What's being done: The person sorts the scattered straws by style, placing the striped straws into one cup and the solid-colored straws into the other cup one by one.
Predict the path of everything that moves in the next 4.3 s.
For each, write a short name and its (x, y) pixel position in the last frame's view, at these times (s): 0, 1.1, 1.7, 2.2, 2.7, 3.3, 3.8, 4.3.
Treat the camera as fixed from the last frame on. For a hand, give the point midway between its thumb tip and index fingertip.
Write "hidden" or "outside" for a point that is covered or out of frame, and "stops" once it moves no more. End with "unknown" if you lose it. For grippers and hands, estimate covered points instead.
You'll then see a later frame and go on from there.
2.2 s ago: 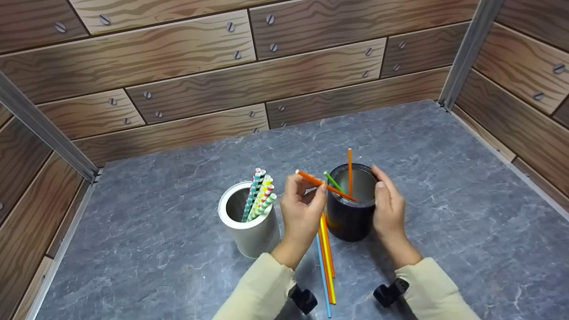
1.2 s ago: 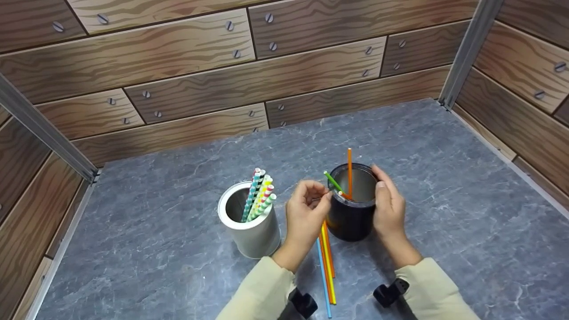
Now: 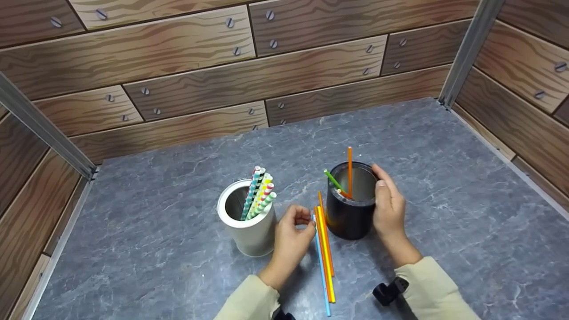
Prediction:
orange straw: (326, 250) (329, 250) (337, 246) (335, 243) (335, 246) (335, 248) (330, 249) (322, 247)
blue straw: (321, 264) (325, 265) (338, 257) stops
yellow straw: (325, 253) (329, 253) (339, 249) stops
left hand: (319, 223) (326, 244) (334, 237) (337, 232) (336, 231) (334, 231) stops

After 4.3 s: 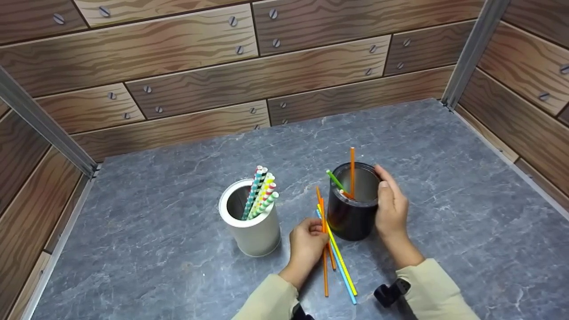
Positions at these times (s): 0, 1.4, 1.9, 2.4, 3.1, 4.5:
orange straw: (324, 248) (317, 227) (318, 210) (314, 188) (304, 171) (333, 179)
left hand: (331, 233) (321, 211) (323, 197) (319, 180) (308, 169) (344, 185)

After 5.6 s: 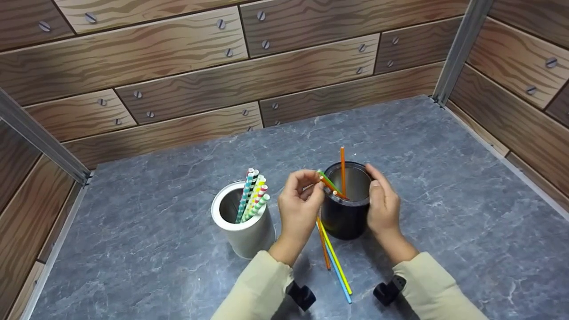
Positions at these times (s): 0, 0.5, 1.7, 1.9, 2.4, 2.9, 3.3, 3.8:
orange straw: (321, 230) (321, 230) (321, 229) (321, 229) (318, 227) (316, 227) (312, 223) (307, 217)
blue straw: (331, 256) (331, 256) (331, 256) (330, 256) (328, 258) (320, 261) stops
left hand: (326, 184) (313, 194) (318, 220) (320, 221) (324, 222) (323, 222) (320, 218) (316, 213)

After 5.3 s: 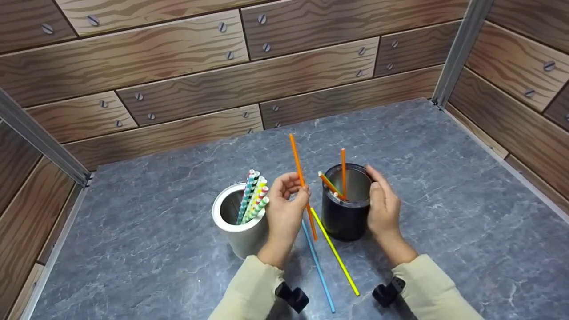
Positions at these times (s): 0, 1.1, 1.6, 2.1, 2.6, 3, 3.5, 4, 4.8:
orange straw: (303, 187) (292, 161) (295, 163) (308, 170) (318, 175) (326, 176) (326, 175) (335, 189) (332, 186)
left hand: (312, 185) (302, 164) (303, 166) (316, 173) (330, 182) (336, 185) (338, 184) (337, 185) (327, 188)

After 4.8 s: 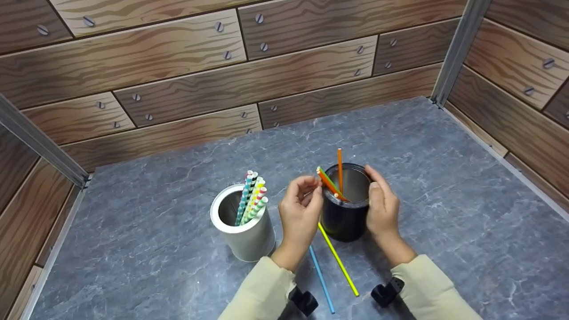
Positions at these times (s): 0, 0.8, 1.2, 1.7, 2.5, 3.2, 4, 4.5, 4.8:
blue straw: (317, 264) (317, 264) (317, 264) (316, 264) (307, 265) (307, 265) (312, 244) (311, 230) (310, 220)
left hand: (325, 188) (314, 214) (312, 223) (313, 228) (313, 232) (315, 229) (314, 209) (311, 197) (310, 191)

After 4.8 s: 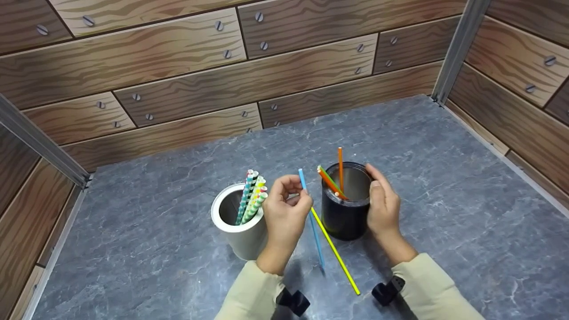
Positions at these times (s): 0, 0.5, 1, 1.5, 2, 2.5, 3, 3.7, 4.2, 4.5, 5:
blue straw: (311, 219) (310, 204) (298, 187) (293, 180) (305, 181) (320, 186) (329, 189) (333, 191) stops
left hand: (310, 190) (303, 183) (282, 173) (274, 178) (292, 184) (310, 185) (318, 187) (333, 193) stops

